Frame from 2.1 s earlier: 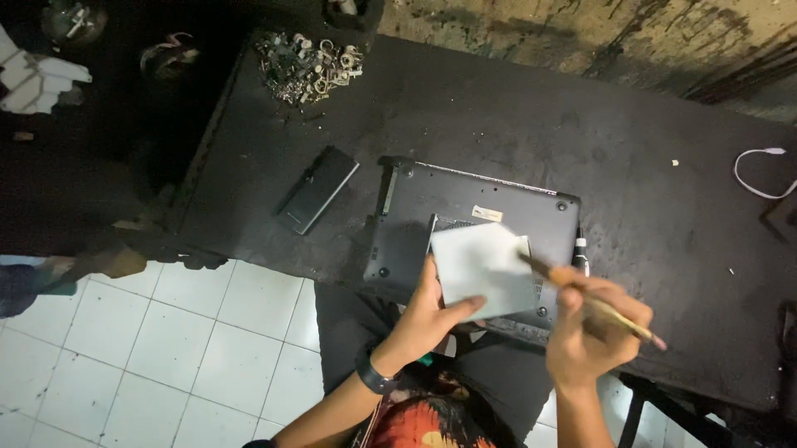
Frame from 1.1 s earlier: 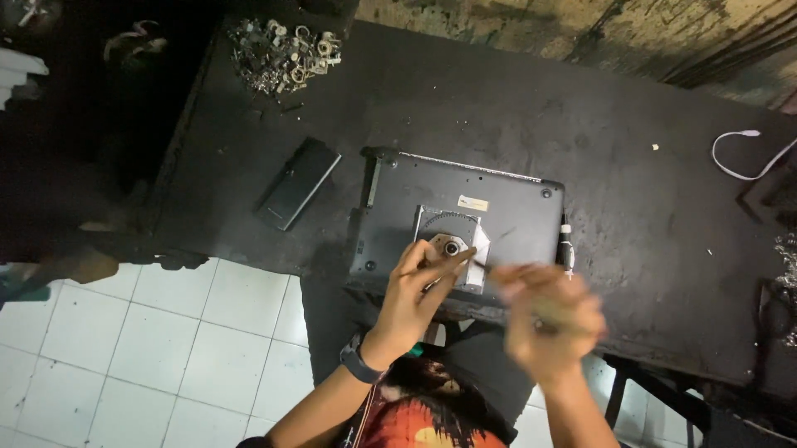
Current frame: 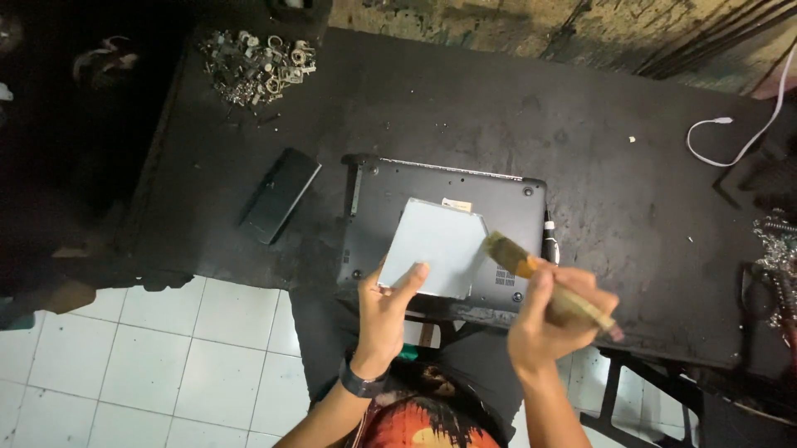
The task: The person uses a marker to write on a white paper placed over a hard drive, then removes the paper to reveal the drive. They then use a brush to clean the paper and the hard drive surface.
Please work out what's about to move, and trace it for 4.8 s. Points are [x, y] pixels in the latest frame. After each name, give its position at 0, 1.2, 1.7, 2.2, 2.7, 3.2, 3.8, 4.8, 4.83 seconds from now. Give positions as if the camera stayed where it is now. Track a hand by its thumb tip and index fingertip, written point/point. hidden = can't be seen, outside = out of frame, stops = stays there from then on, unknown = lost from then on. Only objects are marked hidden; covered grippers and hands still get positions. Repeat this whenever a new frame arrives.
silver-white metal drive cover plate: [433, 248] [427, 233] [437, 256] [439, 262] [427, 255] [445, 318] [437, 299] [446, 290] [445, 292]
wooden-handled paintbrush: [550, 285] [462, 311] [501, 288] [499, 253] [517, 271] [525, 304] [537, 303] [470, 326] [485, 320]
left hand: [423, 269]/[423, 251] [404, 259]/[398, 247] [397, 257]/[418, 238] [408, 275]/[431, 277] [384, 265]/[411, 237] [441, 276]/[440, 236] [395, 270]/[468, 261] [427, 313]/[420, 264] [412, 294]/[439, 261]
right hand: [543, 269]/[564, 281] [458, 293]/[468, 296] [480, 263]/[492, 273] [475, 244]/[482, 250] [503, 265]/[497, 272] [527, 302]/[535, 298] [526, 298]/[546, 298] [491, 314]/[473, 304] [528, 311]/[488, 301]

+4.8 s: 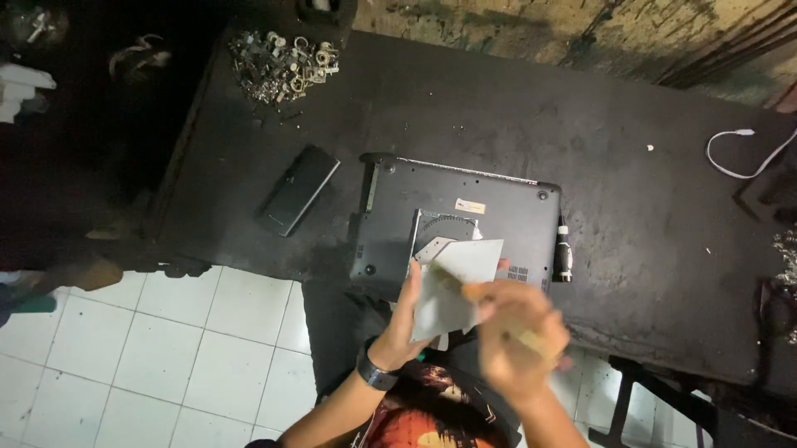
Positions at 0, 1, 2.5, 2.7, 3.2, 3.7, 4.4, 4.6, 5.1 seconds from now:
silver-white metal drive cover plate: [457, 285] [464, 288] [443, 282] [443, 283] [443, 285] [435, 302] [431, 279] [434, 266] [445, 276]
wooden-handled paintbrush: [496, 311] [475, 336] [465, 364] [536, 313] [483, 364] [539, 319] [534, 316] [492, 342] [529, 295]
left hand: [424, 285]/[452, 255] [412, 248]/[477, 264] [392, 246]/[474, 244] [392, 248]/[466, 238] [393, 247]/[477, 247] [383, 255]/[464, 255] [376, 249]/[469, 236] [391, 267]/[445, 223] [402, 266]/[472, 236]
right hand: [539, 303]/[500, 293] [446, 355]/[445, 346] [461, 348]/[460, 360] [519, 307]/[526, 295] [496, 366]/[487, 364] [513, 322]/[530, 312] [517, 318]/[524, 330] [499, 335]/[506, 343] [524, 306]/[515, 306]

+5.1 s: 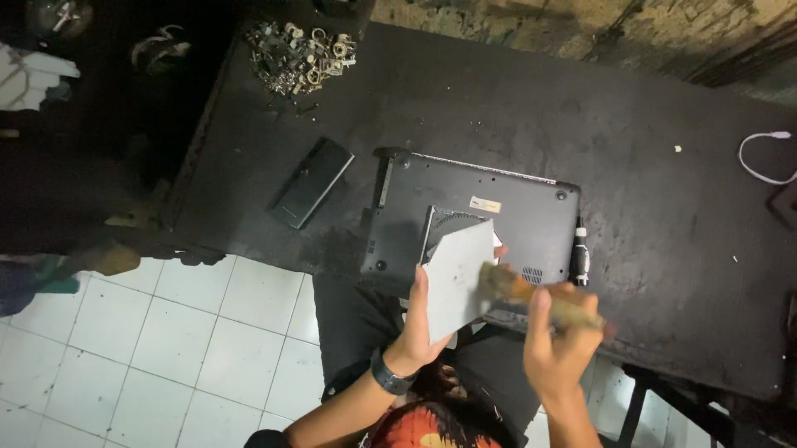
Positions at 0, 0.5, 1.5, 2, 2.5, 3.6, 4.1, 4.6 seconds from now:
silver-white metal drive cover plate: [458, 279] [466, 292] [461, 288] [456, 284] [464, 294] [426, 296] [431, 295] [467, 305]
wooden-handled paintbrush: [544, 301] [527, 314] [561, 281] [486, 363] [523, 299] [648, 265] [620, 260] [612, 258]
left hand: [415, 267]/[487, 239] [418, 277]/[479, 258] [404, 265]/[476, 248] [398, 255]/[484, 241] [413, 261]/[486, 252] [382, 260]/[462, 263] [377, 257]/[430, 253] [420, 269]/[438, 297]
right hand: [538, 312]/[529, 312] [526, 296]/[536, 302] [542, 286]/[548, 276] [546, 351]/[496, 355] [510, 302]/[516, 310] [658, 254]/[655, 268] [627, 257]/[638, 247] [503, 320]/[491, 310]

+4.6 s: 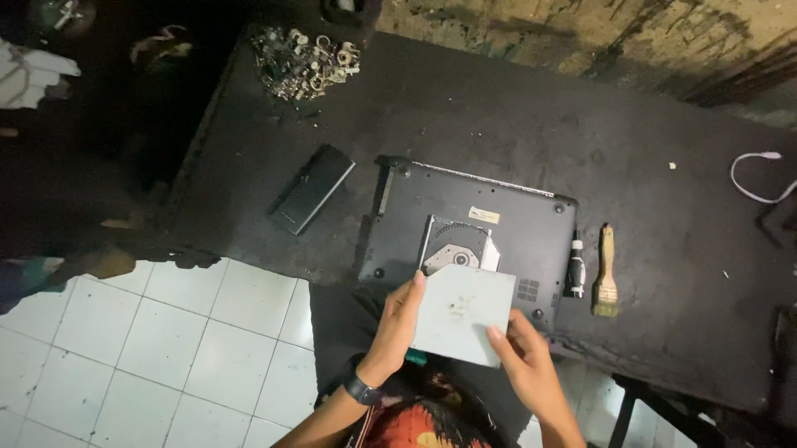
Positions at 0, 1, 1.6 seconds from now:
silver-white metal drive cover plate: [463, 314] [536, 226] [533, 227]
open optical disc drive: [458, 254] [450, 253] [445, 244]
left hand: [419, 279]/[436, 306] [435, 296]/[445, 219] [428, 290]/[428, 203]
right hand: [498, 329]/[487, 319] [537, 265]/[533, 240] [602, 262]/[614, 276]

